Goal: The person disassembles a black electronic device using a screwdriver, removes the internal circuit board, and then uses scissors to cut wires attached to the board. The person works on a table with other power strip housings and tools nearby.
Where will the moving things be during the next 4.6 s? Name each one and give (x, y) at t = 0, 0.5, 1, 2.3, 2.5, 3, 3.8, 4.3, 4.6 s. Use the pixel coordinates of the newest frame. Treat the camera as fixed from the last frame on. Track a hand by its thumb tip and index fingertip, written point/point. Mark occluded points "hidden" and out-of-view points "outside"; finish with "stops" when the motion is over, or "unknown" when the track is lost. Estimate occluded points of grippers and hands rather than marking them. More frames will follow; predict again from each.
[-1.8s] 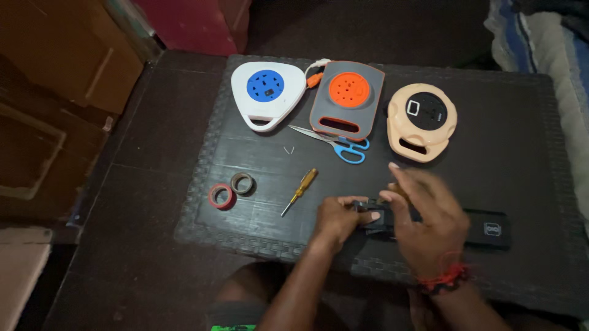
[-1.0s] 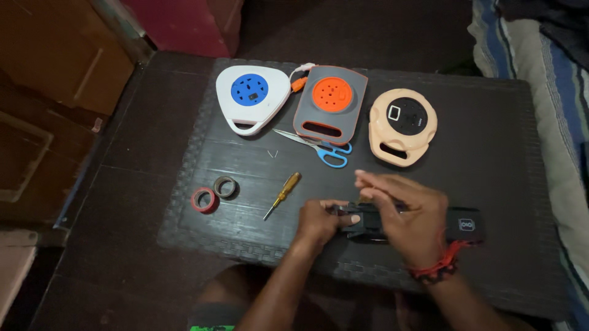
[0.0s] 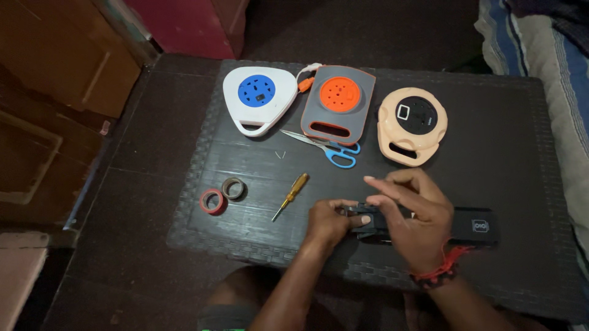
right hand: (371, 196)/(373, 174) (372, 192)/(375, 176) (375, 199)/(377, 180) (386, 205)/(376, 191) (386, 193)/(380, 182) (377, 196)/(376, 183) (368, 200)/(371, 179) (386, 187)/(382, 173) (376, 191)/(378, 175)

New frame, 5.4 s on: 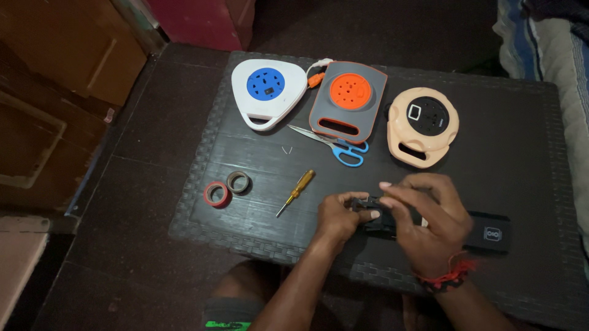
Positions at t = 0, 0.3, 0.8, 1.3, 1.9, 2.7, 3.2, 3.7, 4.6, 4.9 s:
black plastic lamp casing: (431, 223) (430, 223) (427, 222) (415, 218) (413, 196) (365, 192) (344, 195) (356, 199) (369, 199) (377, 202)
white LED light panel: hidden hidden hidden hidden (413, 179) (398, 186) (390, 194) (392, 188) (410, 191) (412, 199)
large yellow screwdriver: (390, 194) (391, 193) (397, 191) (445, 192) (456, 188) (408, 200) (397, 199) (402, 192) (415, 188) (414, 191)
small circuit board: hidden hidden hidden hidden hidden hidden hidden (351, 196) (365, 198) (367, 196)
left hand: (376, 215)/(369, 197) (377, 215)/(369, 196) (375, 215)/(367, 196) (372, 213)/(366, 192) (360, 199)/(356, 172) (310, 167)/(357, 158) (291, 171)/(332, 160) (307, 169)/(337, 160) (347, 180)/(349, 177) (347, 185)/(353, 180)
right hand: (382, 192)/(385, 181) (390, 197)/(392, 174) (391, 185)/(394, 158) (467, 163)/(447, 146) (409, 209)/(423, 164) (384, 213)/(395, 189) (361, 218)/(377, 173) (367, 211)/(386, 162) (378, 210)/(398, 162) (377, 212)/(391, 167)

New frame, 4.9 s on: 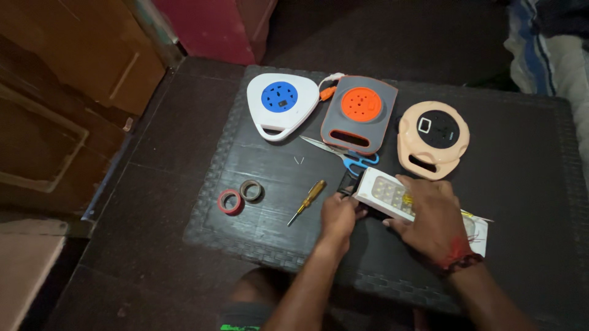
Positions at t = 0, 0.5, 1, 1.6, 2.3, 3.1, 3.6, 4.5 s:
black plastic lamp casing: (387, 213) (389, 217) (406, 217) (416, 220) (401, 219) (385, 208) (415, 234) (432, 243)
white LED light panel: (421, 211) (423, 214) (446, 195) (466, 196) (458, 205) (458, 205) (458, 205) (469, 203)
large yellow screwdriver: (423, 203) (422, 203) (449, 198) (440, 184) (413, 192) (398, 192) (376, 228) (464, 188)
small circuit board: (376, 207) (378, 204) (381, 200) (382, 197) (379, 193) (376, 187) (376, 187) (383, 182)
left hand: (356, 196)/(362, 191) (351, 201)/(356, 201) (353, 199)/(355, 203) (351, 201)/(349, 193) (346, 192)/(353, 197) (323, 182)/(337, 197) (345, 196)/(340, 206) (389, 202)/(385, 192)
right hand: (386, 224)/(401, 179) (394, 223)/(398, 183) (422, 213)/(424, 166) (440, 190)/(426, 159) (401, 188)/(392, 176) (382, 215)/(397, 199) (381, 243)/(382, 231) (452, 216)/(464, 177)

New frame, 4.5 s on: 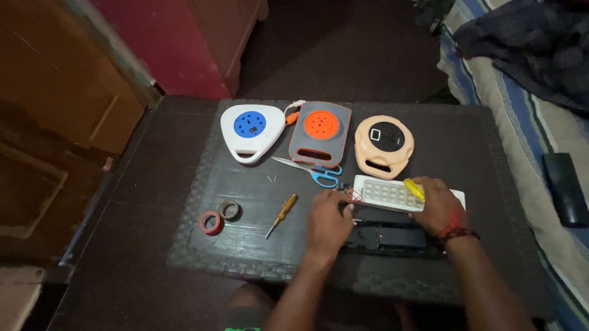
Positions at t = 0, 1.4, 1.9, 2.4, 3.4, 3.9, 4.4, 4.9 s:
black plastic lamp casing: (396, 239) (396, 239) (394, 235) (385, 253) (477, 224) (461, 226) stops
white LED light panel: (407, 197) (366, 207) (279, 161) (289, 207) (390, 301) (403, 270) (394, 264) (388, 259)
large yellow screwdriver: (415, 190) (431, 194) (452, 221) (417, 245) (502, 237) (463, 221) (382, 229) (356, 224)
small circuit board: (345, 191) hidden (344, 211) stops
left hand: (351, 207)/(347, 199) (314, 210)/(322, 194) (265, 187)/(272, 184) (270, 215)/(280, 211) (348, 273)/(348, 270) (355, 268)/(350, 224) (343, 270)/(335, 228) (343, 270)/(336, 227)
right hand: (410, 215)/(414, 181) (416, 202)/(424, 182) (432, 235)/(457, 224) (413, 278)/(414, 232) (459, 250)/(504, 243) (454, 212)/(445, 210) (379, 230)/(377, 209) (348, 225)/(354, 214)

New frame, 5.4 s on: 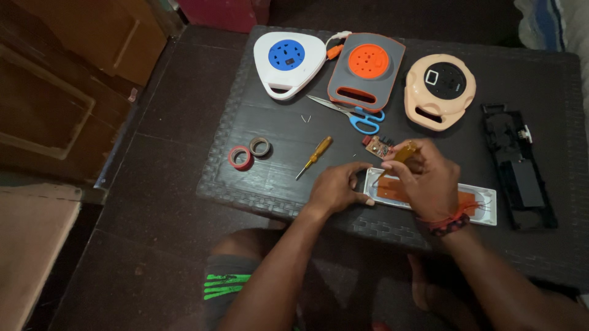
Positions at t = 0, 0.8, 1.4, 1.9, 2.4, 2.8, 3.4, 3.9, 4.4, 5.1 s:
large yellow screwdriver: (398, 159) (424, 143) (428, 139) (403, 155) (402, 155) (392, 158) (398, 161) (391, 164) stops
left hand: (371, 207)/(369, 165) (329, 155)/(317, 147) (358, 196)/(361, 163) (371, 207)/(374, 165) (369, 208)/(372, 167) (373, 207)/(373, 168) (372, 206)/(373, 165) (370, 206)/(372, 166) (372, 207)/(374, 166) (372, 196)/(373, 176)
right hand: (387, 161)/(396, 150) (436, 131)/(432, 129) (418, 137)/(423, 118) (392, 156)/(399, 140) (391, 158)/(398, 145) (376, 164)/(383, 152) (388, 165)/(387, 136) (400, 158)/(386, 143) (386, 165)/(385, 150) (390, 163)/(384, 146)

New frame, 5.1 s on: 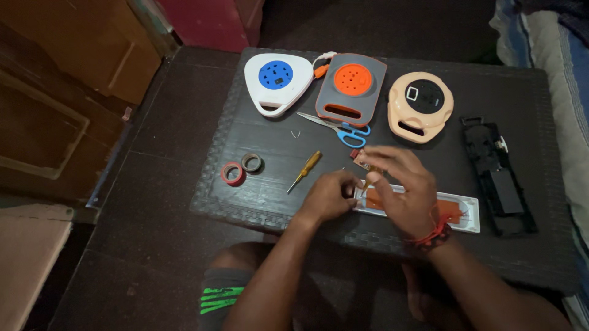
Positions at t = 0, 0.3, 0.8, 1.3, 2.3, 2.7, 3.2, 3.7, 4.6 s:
white LED light panel: (416, 206) (417, 207) (416, 207) (417, 207) (417, 207) (420, 205) (418, 208) (418, 208) (389, 199)
large yellow screwdriver: (373, 175) (375, 174) (371, 176) (367, 180) (372, 170) (408, 161) (447, 155) (457, 160) (470, 171)
left hand: (359, 206)/(360, 187) (358, 199)/(361, 192) (358, 193)/(361, 190) (359, 203)/(359, 192) (361, 200)/(359, 190) (358, 192)/(358, 190) (336, 172)/(336, 173) (331, 173)/(327, 171) (398, 217)/(405, 187)
right hand: (371, 174)/(365, 158) (383, 169)/(368, 153) (375, 172)/(363, 156) (367, 174)/(360, 162) (368, 171)/(364, 148) (411, 152)/(409, 135) (460, 139)/(462, 121) (465, 143)/(470, 122) (473, 162)/(480, 136)

